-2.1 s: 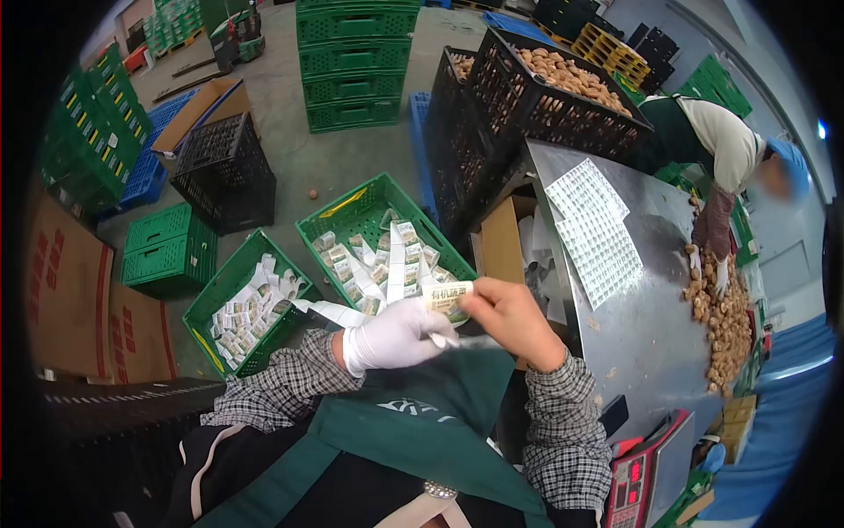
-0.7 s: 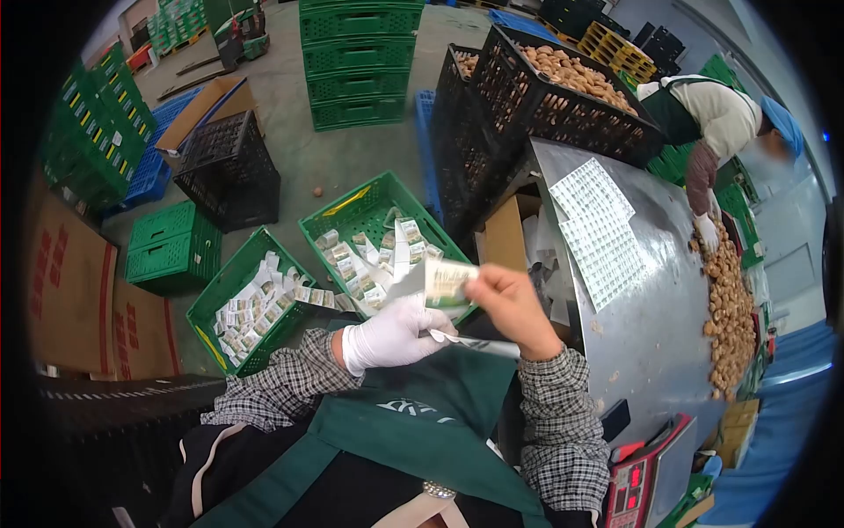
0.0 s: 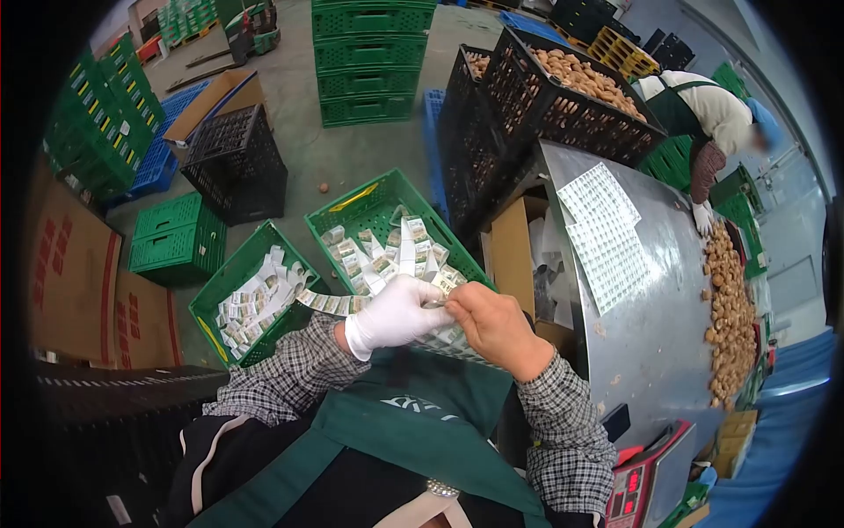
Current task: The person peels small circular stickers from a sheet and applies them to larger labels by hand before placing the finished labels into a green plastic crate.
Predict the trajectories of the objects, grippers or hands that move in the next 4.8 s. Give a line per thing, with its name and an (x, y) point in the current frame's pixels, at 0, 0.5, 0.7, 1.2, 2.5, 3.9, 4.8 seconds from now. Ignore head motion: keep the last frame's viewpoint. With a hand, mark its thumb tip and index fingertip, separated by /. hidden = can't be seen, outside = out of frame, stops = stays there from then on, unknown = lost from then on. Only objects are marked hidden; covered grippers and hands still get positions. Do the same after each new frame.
sheet of round stickers: (451, 342) (466, 348) (466, 341) (453, 319) (467, 335) (481, 346) (447, 328)
small round sticker: hidden hidden (518, 256) (484, 229) hidden hidden hidden
left hand: (453, 313)/(451, 317) (458, 312)/(458, 311) (453, 316)/(460, 310) (451, 319)/(450, 317) (451, 341)/(453, 337) (455, 334)/(456, 333) (447, 296)/(454, 282)
right hand: (451, 308)/(455, 303) (473, 296)/(474, 291) (513, 274)/(513, 257) (477, 287)/(492, 238) (477, 292)/(480, 292) (478, 282)/(476, 278) (476, 309)/(487, 313)

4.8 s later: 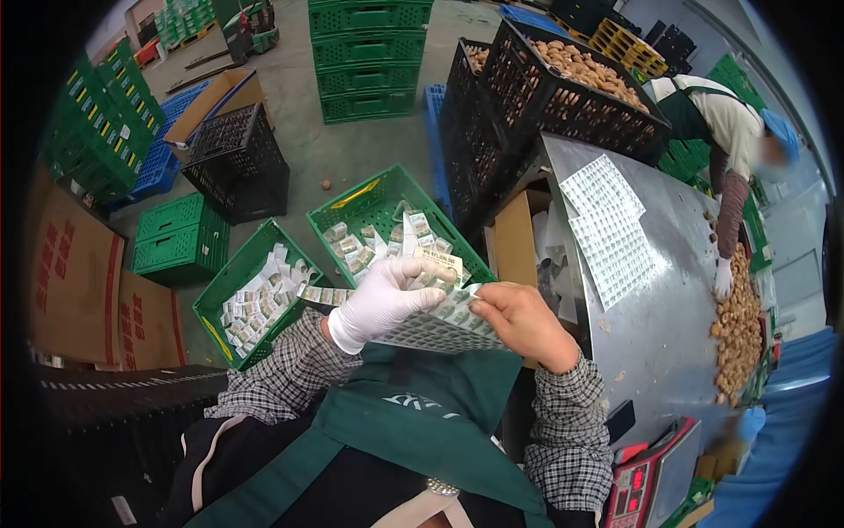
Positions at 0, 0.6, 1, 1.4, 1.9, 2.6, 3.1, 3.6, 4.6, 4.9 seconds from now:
strip of printed labels: (438, 267) (397, 237) (394, 236) (400, 236) (411, 239) (458, 266) (451, 266) (485, 259) (445, 276) (448, 255)
sheet of round stickers: (446, 326) (465, 301) (466, 306) (457, 302) (456, 319) (461, 319) (483, 330) (477, 357) (469, 329) (469, 341)
small round sticker: hidden hidden hidden hidden hidden (474, 218) (511, 233) (545, 187) hidden hidden
left hand: (444, 293)/(452, 279) (403, 254)/(409, 246) (403, 248)/(410, 249) (405, 259)/(412, 244) (416, 259)/(417, 258) (445, 316)/(463, 309) (453, 322)/(458, 316) (452, 339)/(457, 335) (445, 326)/(450, 322) (440, 329)/(444, 326)
right hand: (475, 306)/(487, 310) (545, 291)/(547, 282) (563, 273)/(558, 298) (563, 263)/(568, 252) (510, 354)/(525, 343) (475, 286)/(486, 229) (514, 250)/(515, 244) (530, 223)/(531, 204) (465, 279)/(471, 247) (507, 232)/(521, 197)

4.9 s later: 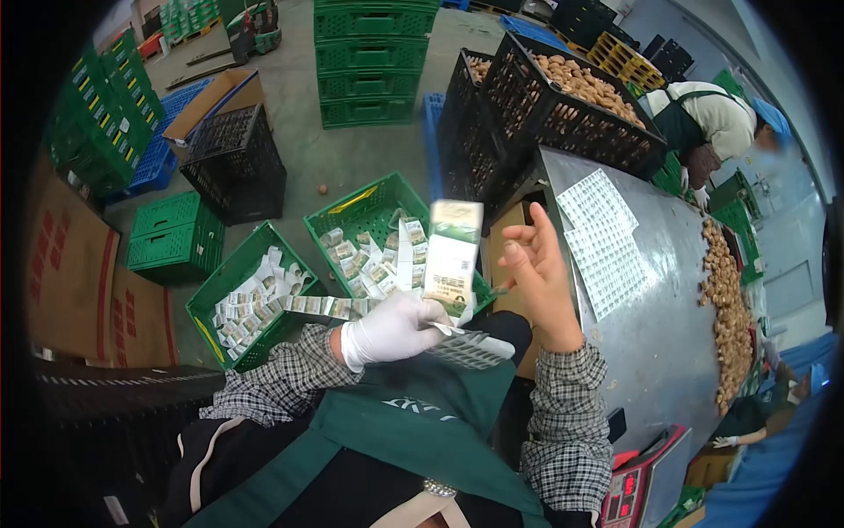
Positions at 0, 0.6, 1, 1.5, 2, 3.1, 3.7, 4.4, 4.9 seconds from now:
strip of printed labels: (451, 264) (460, 276) (456, 265) (438, 283) (443, 277) (432, 268) (428, 281) (433, 280) (415, 249)
sheet of round stickers: (470, 347) (481, 350) (473, 348) (459, 354) (450, 323) (446, 320) (441, 323) (459, 324) (431, 328)
left hand: (441, 336)/(446, 333) (447, 341)/(457, 337) (451, 328)/(452, 327) (449, 317)/(446, 312) (446, 328)/(446, 323) (435, 320)/(437, 318) (434, 323)/(431, 323) (435, 324)/(436, 323) (426, 286)/(424, 293)
right hand: (511, 243)/(523, 210) (482, 271)/(479, 277) (495, 256)/(489, 253) (467, 299)/(472, 288) (464, 295)/(478, 241) (452, 287)/(458, 288) (447, 291)/(446, 239) (467, 248)/(495, 212) (452, 311)/(450, 292)

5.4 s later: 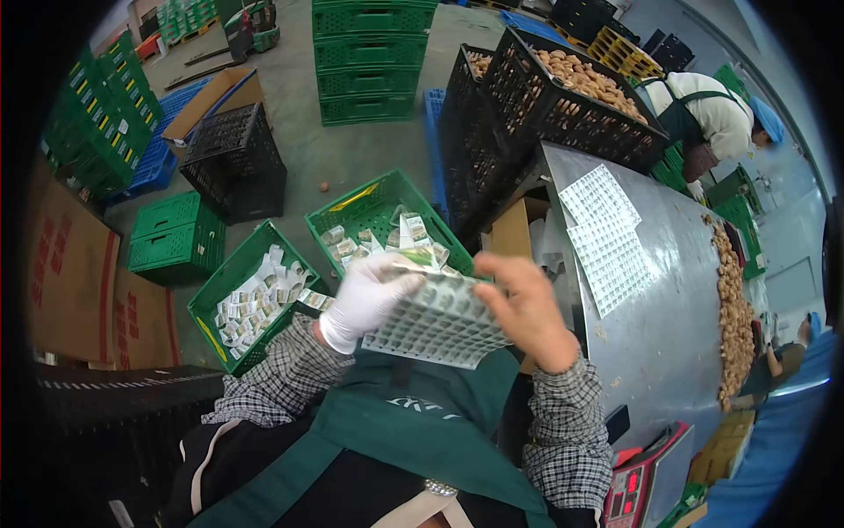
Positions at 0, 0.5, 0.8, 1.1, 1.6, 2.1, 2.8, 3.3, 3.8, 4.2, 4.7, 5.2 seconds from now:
strip of printed labels: (415, 259) (393, 241) (392, 237) (400, 238) (411, 241) (446, 273) (442, 269) (443, 270) (461, 252) (447, 280) (449, 286) (492, 263)
sheet of round stickers: (435, 318) (469, 289) (469, 302) (455, 305) (448, 331) (464, 321) (456, 331) (473, 344) (474, 350) (475, 327) (476, 339) (478, 354)
small round sticker: hidden hidden hidden hidden (563, 242) (473, 228) (452, 272) (490, 263) hidden hidden hidden hidden
left hand: (421, 280)/(426, 268) (395, 262)/(400, 254) (397, 252)/(404, 251) (401, 260)/(404, 260) (425, 269)/(431, 261) (445, 331)/(460, 322) (447, 323)/(454, 319) (439, 333)/(447, 328) (441, 335)/(448, 330) (446, 331)/(453, 327) stops
right hand: (483, 285)/(482, 272) (563, 276)/(566, 275) (563, 271)/(565, 274) (533, 270)/(540, 238) (557, 275)/(561, 249) (473, 284)/(479, 232) (470, 294)/(469, 269) (497, 269)/(495, 267) (510, 252)/(518, 215) (472, 288)/(474, 266) (477, 269)/(502, 218) (536, 228)/(516, 235)

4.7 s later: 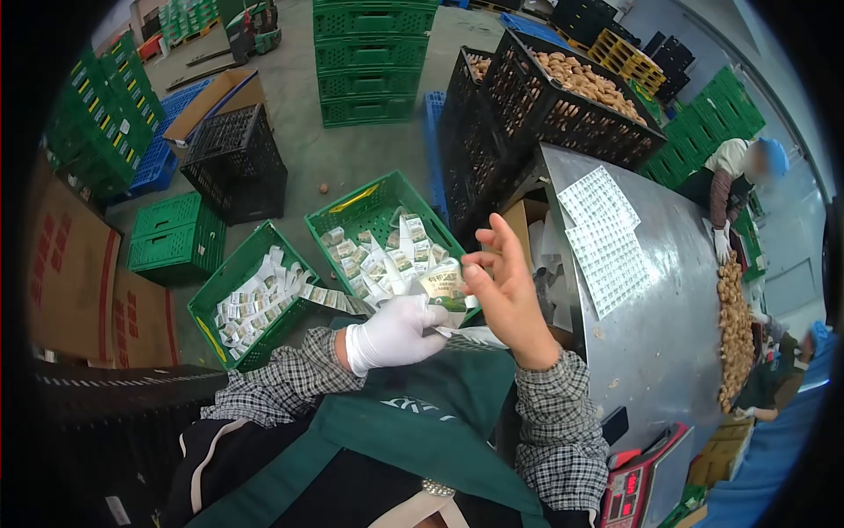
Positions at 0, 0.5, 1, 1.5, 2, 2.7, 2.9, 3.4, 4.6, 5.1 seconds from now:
strip of printed labels: (446, 285) (488, 263) (443, 278) (447, 278) (445, 282) (473, 266) (451, 272) (474, 271) (460, 270) (442, 289)
sheet of round stickers: (472, 338) (475, 353) (454, 350) (459, 337) (442, 339) (482, 352) (474, 343) (465, 367) (480, 343) (472, 326)
small round sticker: hidden hidden hidden (500, 270) (520, 246) (547, 213) (512, 246) (537, 212) hidden hidden
left hand: (442, 333)/(451, 329) (444, 331)/(450, 327) (449, 304)/(435, 316) (447, 314)/(440, 310) (443, 315)/(442, 309) (447, 345)/(452, 342) (449, 328)/(451, 326) (444, 356)/(446, 354) (450, 344)/(452, 341) (444, 331)/(443, 331)
right hand: (473, 268)/(498, 218) (532, 228)/(512, 235) (462, 295)/(463, 281) (506, 269)/(501, 270) (457, 320)/(466, 311) (511, 261)/(525, 215) (505, 265)/(504, 257) (509, 248)/(516, 218) (489, 265)/(481, 269) (484, 258)/(501, 227)

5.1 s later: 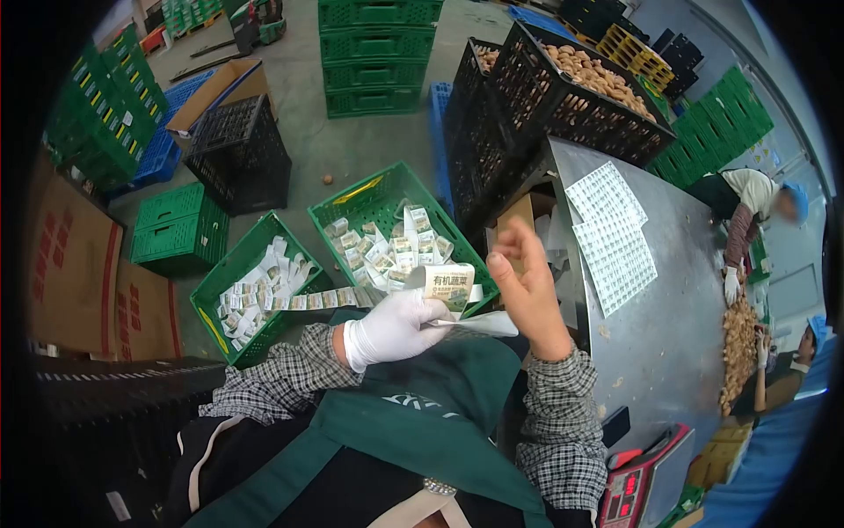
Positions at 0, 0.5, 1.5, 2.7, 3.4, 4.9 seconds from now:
strip of printed labels: (447, 286) (426, 253) (406, 231) (423, 231) (454, 259) (462, 280)
sheet of round stickers: (477, 325) (441, 330) (488, 308) (480, 313) (475, 310) (461, 341)
left hand: (448, 330)/(447, 329) (435, 291)/(436, 289) (410, 261)/(415, 252) (429, 262)/(427, 265) (455, 313)/(466, 306) (455, 333)/(463, 330)
right hand: (491, 256)/(509, 223) (464, 319)/(469, 303) (579, 291)/(580, 289) (552, 277)/(559, 254) (504, 290)/(511, 248) (480, 298)/(488, 296)

